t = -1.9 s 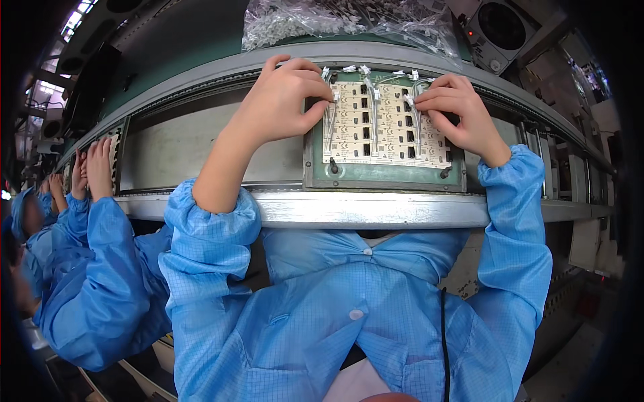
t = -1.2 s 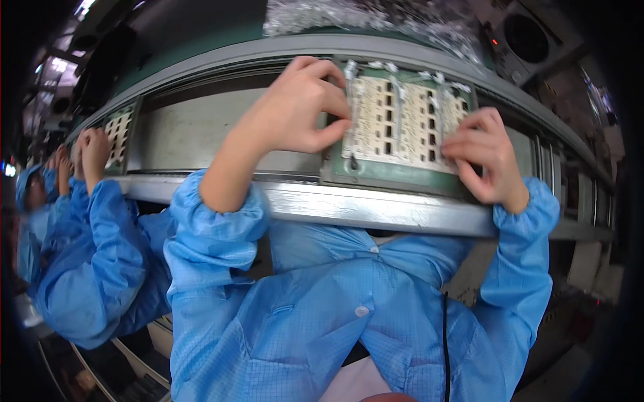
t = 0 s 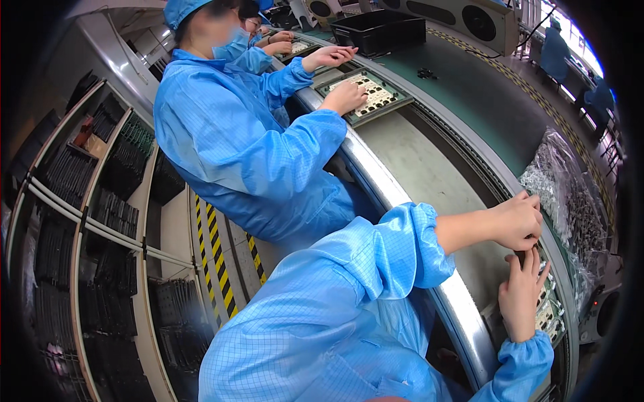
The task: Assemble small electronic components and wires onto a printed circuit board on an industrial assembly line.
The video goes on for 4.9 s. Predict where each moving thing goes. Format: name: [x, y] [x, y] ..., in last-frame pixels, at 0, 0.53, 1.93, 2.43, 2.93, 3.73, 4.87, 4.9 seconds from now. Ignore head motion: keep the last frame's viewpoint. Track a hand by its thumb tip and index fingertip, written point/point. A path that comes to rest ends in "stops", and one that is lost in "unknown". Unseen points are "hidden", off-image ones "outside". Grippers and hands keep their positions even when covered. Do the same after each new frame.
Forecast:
green carrier with wired circuit board: [538, 305] [547, 398] hidden hidden hidden hidden hidden hidden
left hand: [528, 244]/[529, 242] [517, 262]/[526, 263] [389, 109]/[392, 102] [489, 189]/[493, 187] [514, 188]/[520, 190] [514, 207]/[524, 207] [481, 244]/[502, 245] [482, 248]/[503, 250]
right hand: [512, 286]/[515, 259] [531, 389]/[562, 362] unknown

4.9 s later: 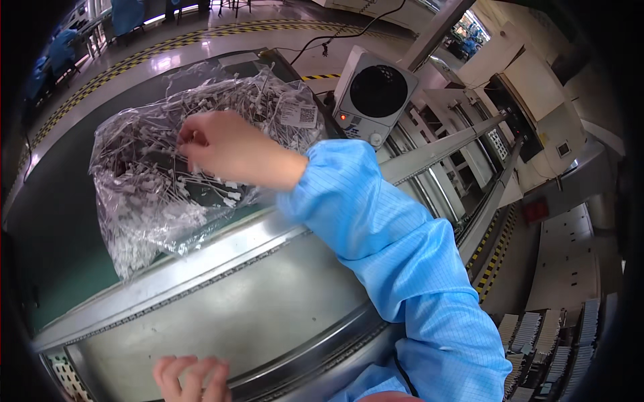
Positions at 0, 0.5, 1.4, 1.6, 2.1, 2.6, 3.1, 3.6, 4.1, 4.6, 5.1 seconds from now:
short white wire with connectors: hidden hidden [197, 183] [209, 293] [231, 322] [194, 304] [172, 294] [144, 297] [154, 317] [157, 337] [142, 319]
short white wire with connectors: hidden hidden [207, 132] [195, 238] [328, 247] [327, 269] [348, 259] [314, 256] [330, 237] [332, 263] [345, 235]
left hand: [211, 381]/[213, 362] [224, 385]/[227, 364] [185, 330]/[170, 314] [194, 330]/[169, 312] [219, 326]/[216, 322] [169, 303]/[170, 298] [147, 300]/[151, 291] [135, 312]/[132, 298] [127, 315]/[128, 307] stops
right hand: [183, 147]/[184, 142] [189, 149]/[193, 141] [219, 156]/[219, 152] [221, 257]/[222, 250] [318, 241]/[308, 228] [321, 267]/[299, 241] [345, 223]/[342, 227] [347, 247]/[345, 245] [354, 229]/[346, 226] [345, 240]/[344, 239] [350, 226]/[346, 227]

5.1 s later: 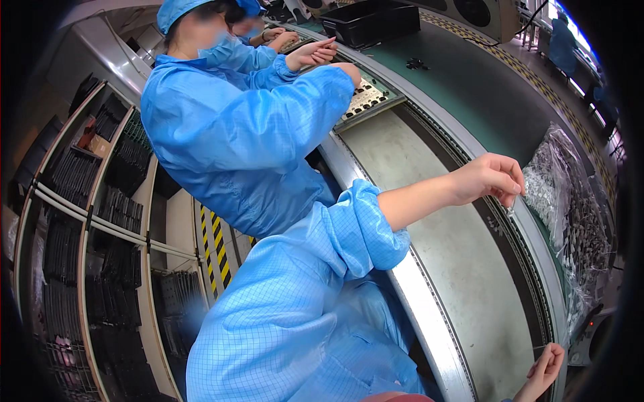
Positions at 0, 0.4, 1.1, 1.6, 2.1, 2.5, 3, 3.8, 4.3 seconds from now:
green HT-AM-33 carrier with circuit board: [362, 95] [362, 95] [362, 95] [362, 95] [362, 95] [362, 95] [362, 95] [362, 95] [408, 164]
short white wire with connectors: [513, 203] [525, 209] [519, 212] [517, 212] [517, 213] [516, 213] [515, 212] [523, 207] hidden
short white wire with connectors: [540, 348] [528, 356] [544, 341] [551, 343] [552, 336] [552, 331] [552, 324] [557, 331] [560, 335]
left hand: [515, 188]/[518, 190] [513, 188]/[519, 191] [514, 188]/[519, 191] [515, 188]/[519, 192] [512, 188]/[519, 194] [519, 189]/[524, 195] [499, 176]/[511, 186] [509, 184]/[518, 188] [410, 83]/[406, 75]
right hand: [547, 348]/[546, 346] [552, 347]/[548, 349] [554, 348]/[551, 347] [550, 355]/[553, 351] [551, 356]/[554, 352] [540, 354]/[542, 352] [531, 348]/[534, 347] [544, 347]/[546, 341] [546, 353]/[547, 349]

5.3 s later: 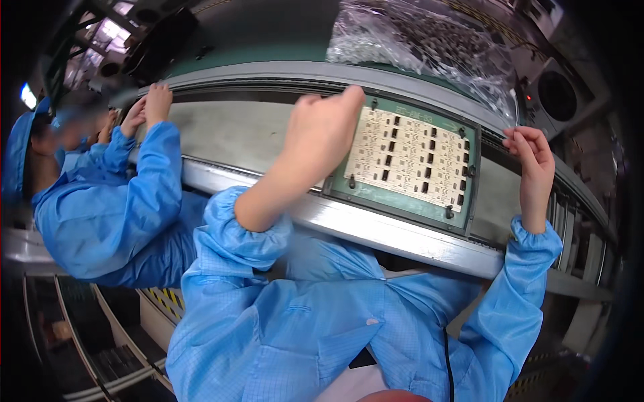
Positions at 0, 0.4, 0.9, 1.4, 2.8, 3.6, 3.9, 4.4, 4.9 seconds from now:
short white wire with connectors: hidden [357, 69] [364, 90] stops
short white wire with connectors: [516, 111] [516, 101] [453, 85] [457, 88] [422, 98] [401, 98] [400, 97] [404, 107] [404, 107]
short white wire with connectors: hidden hidden hidden hidden hidden [369, 89] [352, 67] [359, 98] [362, 100]
left hand: [354, 105]/[354, 101] [344, 102]/[353, 100] [355, 121]/[360, 119] [353, 121]/[354, 118] [414, 43]/[412, 41] [363, 118]/[360, 113] [350, 96]/[346, 94] [358, 128]/[353, 125] [355, 130]/[356, 127]
right hand: [519, 135]/[514, 127] [513, 131]/[509, 123] [457, 116]/[454, 109] [463, 118]/[458, 111] [425, 116]/[427, 112] [410, 128]/[412, 126] [415, 137]/[407, 130] [435, 57]/[434, 52] [418, 50]/[420, 49]

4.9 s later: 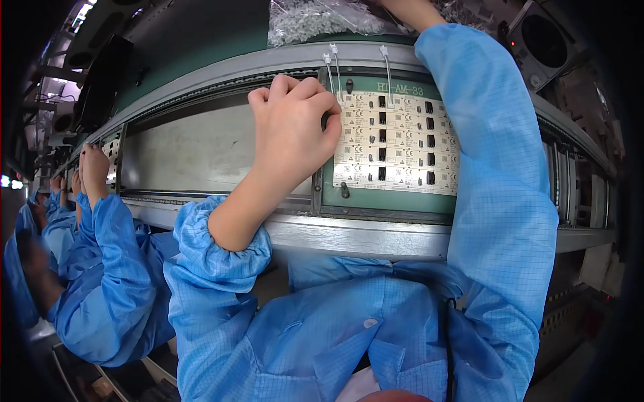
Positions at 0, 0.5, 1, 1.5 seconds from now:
right hand: outside outside outside [516, 37]/[509, 37]

